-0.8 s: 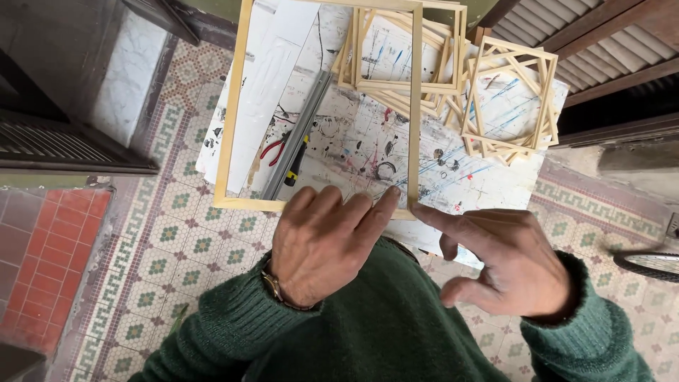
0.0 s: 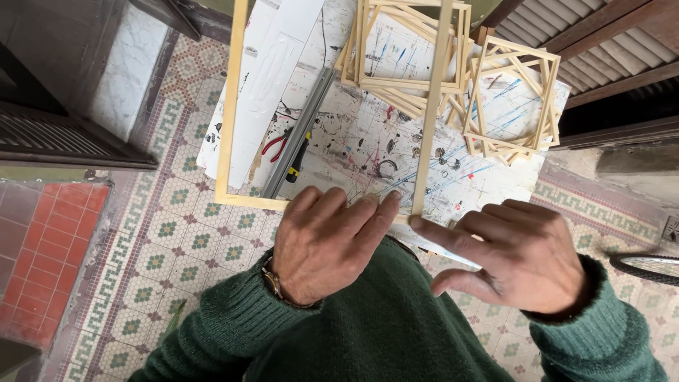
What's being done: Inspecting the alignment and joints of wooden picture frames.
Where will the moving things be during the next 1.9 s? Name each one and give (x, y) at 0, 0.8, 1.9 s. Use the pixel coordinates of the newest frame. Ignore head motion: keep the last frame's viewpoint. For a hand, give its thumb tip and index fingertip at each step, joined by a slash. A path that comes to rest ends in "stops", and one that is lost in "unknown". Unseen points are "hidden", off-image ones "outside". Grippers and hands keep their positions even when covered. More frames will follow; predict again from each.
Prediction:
large light wooden picture frame: (332, 103) (338, 103) (301, 92)
left hand: (377, 220)/(388, 192) (378, 223)/(387, 197) (370, 201)/(365, 193)
right hand: (434, 294)/(418, 220) (431, 287)/(416, 219) (446, 244)/(465, 207)

